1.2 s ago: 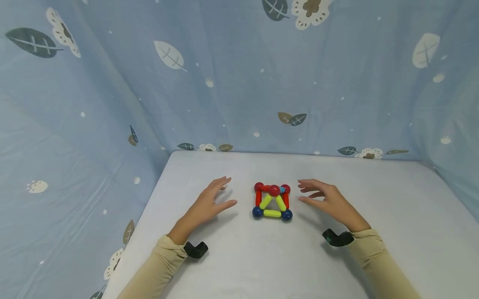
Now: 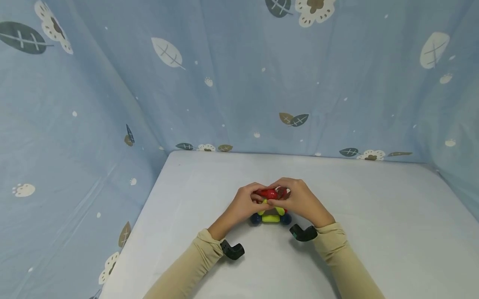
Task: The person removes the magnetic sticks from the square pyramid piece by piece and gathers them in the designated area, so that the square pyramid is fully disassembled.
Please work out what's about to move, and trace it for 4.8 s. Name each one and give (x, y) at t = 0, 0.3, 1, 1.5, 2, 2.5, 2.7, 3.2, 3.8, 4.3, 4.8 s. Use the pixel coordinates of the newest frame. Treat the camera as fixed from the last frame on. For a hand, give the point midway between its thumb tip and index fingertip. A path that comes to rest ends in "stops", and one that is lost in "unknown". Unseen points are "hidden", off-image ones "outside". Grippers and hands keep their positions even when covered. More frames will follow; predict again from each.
red magnetic ball: (272, 194) (268, 194) (271, 188) (289, 176) (299, 176) (298, 175) (298, 175) (299, 176) (303, 176) stops
left hand: (271, 200) (272, 200) (271, 201) (272, 200) (272, 200) (271, 200) (271, 200) (271, 200) (272, 201) (256, 190) (259, 197)
right hand: (266, 199) (265, 199) (269, 191) (287, 176) (299, 176) (298, 176) (298, 176) (298, 176) (280, 193) stops

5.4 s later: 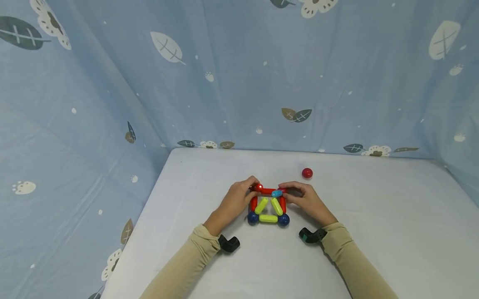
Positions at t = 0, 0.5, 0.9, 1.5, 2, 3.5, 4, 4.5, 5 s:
red magnetic stick: (257, 188) (251, 181) (221, 189) (217, 191) stops
yellow-green magnetic stick: (261, 205) (261, 205) (261, 205) (261, 205) (261, 205) (262, 206) (260, 201) (233, 197) (206, 199)
left hand: (260, 191) (250, 186) (218, 193) (213, 193) (213, 193) (261, 211) (258, 209) (229, 201) (202, 202)

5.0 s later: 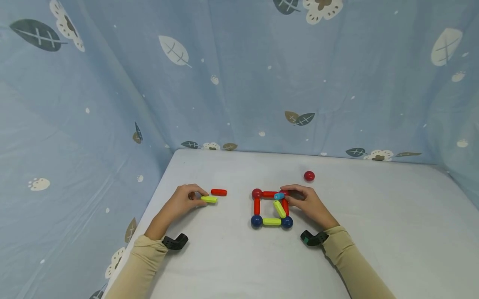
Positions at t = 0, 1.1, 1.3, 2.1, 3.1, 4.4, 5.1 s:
yellow-green magnetic stick: (279, 209) (279, 209) (279, 209) (279, 209) (280, 209) (283, 204) (251, 204)
left hand: (205, 202) (203, 203) (203, 202) (250, 208) (283, 218) (283, 210) (246, 209)

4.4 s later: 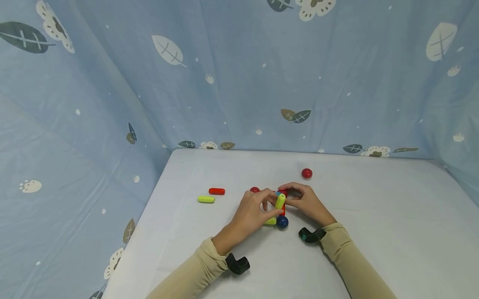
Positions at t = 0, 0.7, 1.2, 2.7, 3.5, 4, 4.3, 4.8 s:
yellow-green magnetic stick: (280, 202) (248, 203) (213, 205) (214, 212) stops
light blue magnetic stick: (278, 194) (276, 195) (276, 196) (276, 195) (275, 197) (273, 196) (272, 191) (251, 188)
left hand: (279, 208) (243, 208) (207, 210) (216, 209) (274, 200) (275, 199) (273, 194) (249, 192)

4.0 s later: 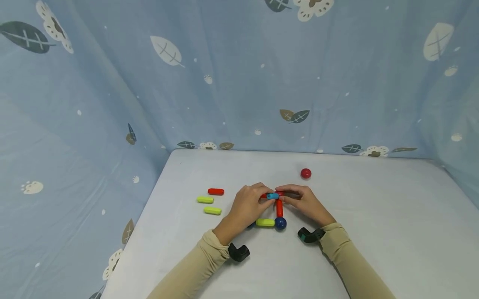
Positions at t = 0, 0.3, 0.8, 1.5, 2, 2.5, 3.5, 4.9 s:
light blue magnetic stick: (272, 196) (271, 191) (250, 188) (230, 197) stops
left hand: (275, 199) (272, 194) (248, 192) (226, 201) (224, 202) (223, 202) (232, 202) (264, 205)

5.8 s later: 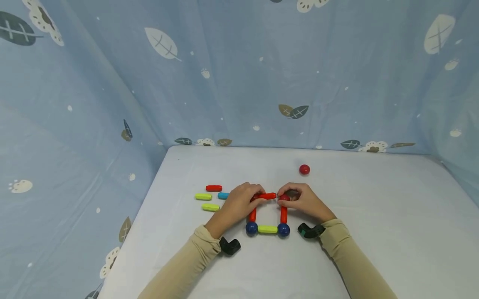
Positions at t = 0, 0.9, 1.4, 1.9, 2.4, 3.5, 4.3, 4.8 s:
magnetic stick-and-ball structure: (268, 216) (270, 219) (270, 219) (269, 219) (269, 219) (271, 221) (264, 229) (265, 230)
red magnetic stick: (267, 196) (268, 193) (249, 193) (202, 197) (189, 202) stops
red magnetic ball: (284, 199) (285, 200) (285, 200) (285, 199) (285, 200) (286, 202) (282, 212) (282, 211)
left hand: (264, 200) (265, 197) (245, 197) (197, 201) (184, 205) (245, 224) (262, 213) (265, 216)
right hand: (277, 201) (276, 201) (276, 201) (276, 201) (276, 201) (279, 204) (280, 213) (278, 215)

